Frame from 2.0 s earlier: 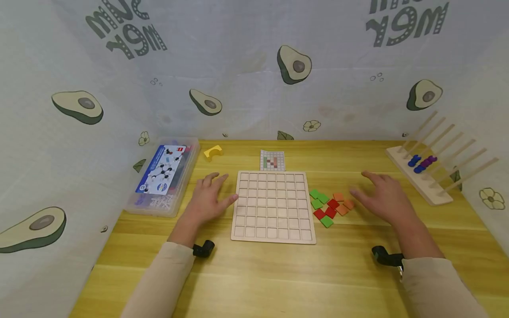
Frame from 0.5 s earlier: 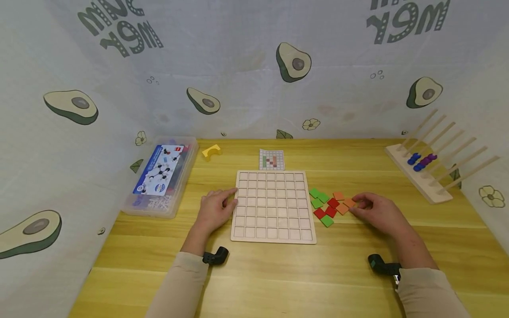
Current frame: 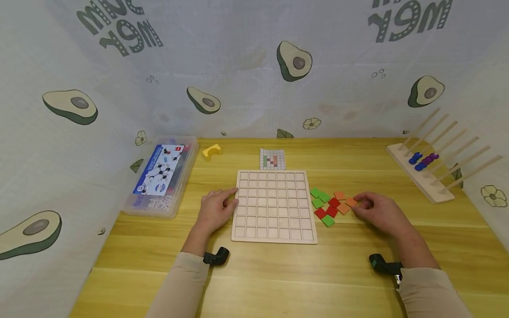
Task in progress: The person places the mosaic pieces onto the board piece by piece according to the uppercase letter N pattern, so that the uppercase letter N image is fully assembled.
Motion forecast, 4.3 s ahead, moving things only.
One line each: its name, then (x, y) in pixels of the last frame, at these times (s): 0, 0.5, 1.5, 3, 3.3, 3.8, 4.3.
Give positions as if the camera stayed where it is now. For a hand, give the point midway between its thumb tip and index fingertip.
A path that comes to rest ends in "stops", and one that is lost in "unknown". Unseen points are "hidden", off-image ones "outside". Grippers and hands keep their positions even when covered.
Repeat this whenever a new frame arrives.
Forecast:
orange square tile: (351, 202) (347, 197) (296, 196) (281, 192) stops
right hand: (365, 206) (360, 200) (310, 199) (294, 194) (293, 193) (317, 191) (348, 192)

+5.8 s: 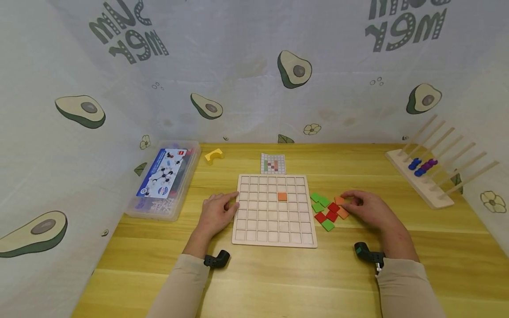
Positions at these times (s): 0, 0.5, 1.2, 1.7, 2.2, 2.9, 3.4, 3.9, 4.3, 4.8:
orange square tile: (340, 201) (341, 198) (313, 197) (288, 207) (283, 205) stops
right hand: (353, 202) (353, 199) (325, 201) (301, 208) (295, 207) (295, 207) (318, 209) (345, 214) (353, 215) (354, 215)

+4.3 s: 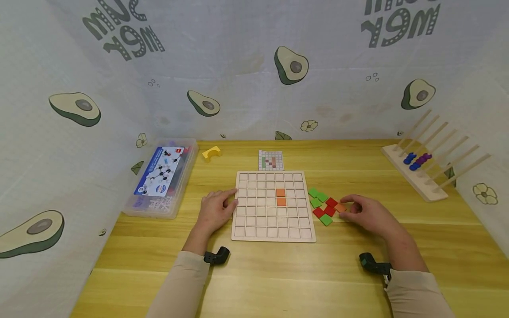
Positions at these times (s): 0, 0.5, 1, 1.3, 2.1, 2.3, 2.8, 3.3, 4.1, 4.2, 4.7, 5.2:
orange square tile: (340, 208) (340, 207) (341, 207) (341, 207) (314, 203) (305, 204) (289, 208) (282, 209) stops
right hand: (350, 210) (351, 210) (352, 211) (353, 211) (324, 206) (314, 207) (300, 210) (293, 212) (292, 214) (292, 214) (305, 207) (338, 203)

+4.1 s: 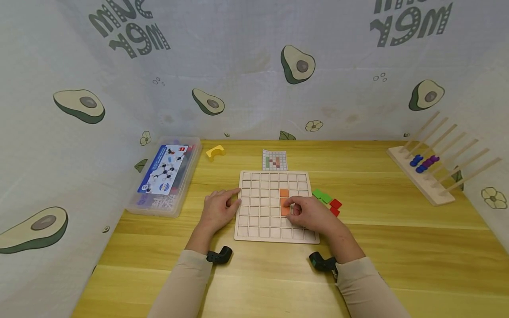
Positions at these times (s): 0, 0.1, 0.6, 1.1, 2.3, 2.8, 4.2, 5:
red square tile: (336, 204) (336, 204) (336, 204) (336, 204) (336, 204) (336, 203) (293, 219) (286, 222)
right hand: (296, 214) (296, 215) (310, 208) (343, 205) (348, 206) (349, 208) (305, 223) (298, 225)

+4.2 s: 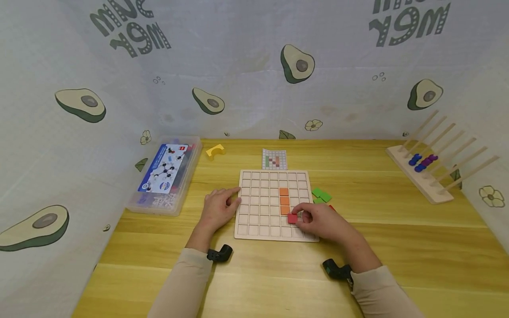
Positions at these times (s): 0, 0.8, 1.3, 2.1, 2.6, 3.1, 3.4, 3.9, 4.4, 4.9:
red square tile: (331, 210) (331, 210) (331, 210) (331, 210) (331, 210) (330, 210) (331, 210) (332, 210) (324, 208) (302, 212)
right hand: (305, 222) (298, 224) (304, 221) (341, 212) (341, 211) (342, 212) (341, 213) (344, 213) (336, 213) (315, 218)

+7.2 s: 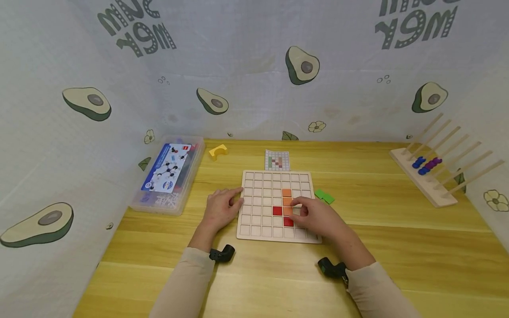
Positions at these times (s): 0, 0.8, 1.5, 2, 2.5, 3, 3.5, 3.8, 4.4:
red square tile: (325, 214) (325, 214) (324, 214) (324, 214) (324, 210) (303, 201) (282, 197) (275, 197) (267, 199)
right hand: (300, 213) (336, 219) (337, 219) (336, 220) (336, 215) (316, 205) (296, 201) (288, 199) (280, 201)

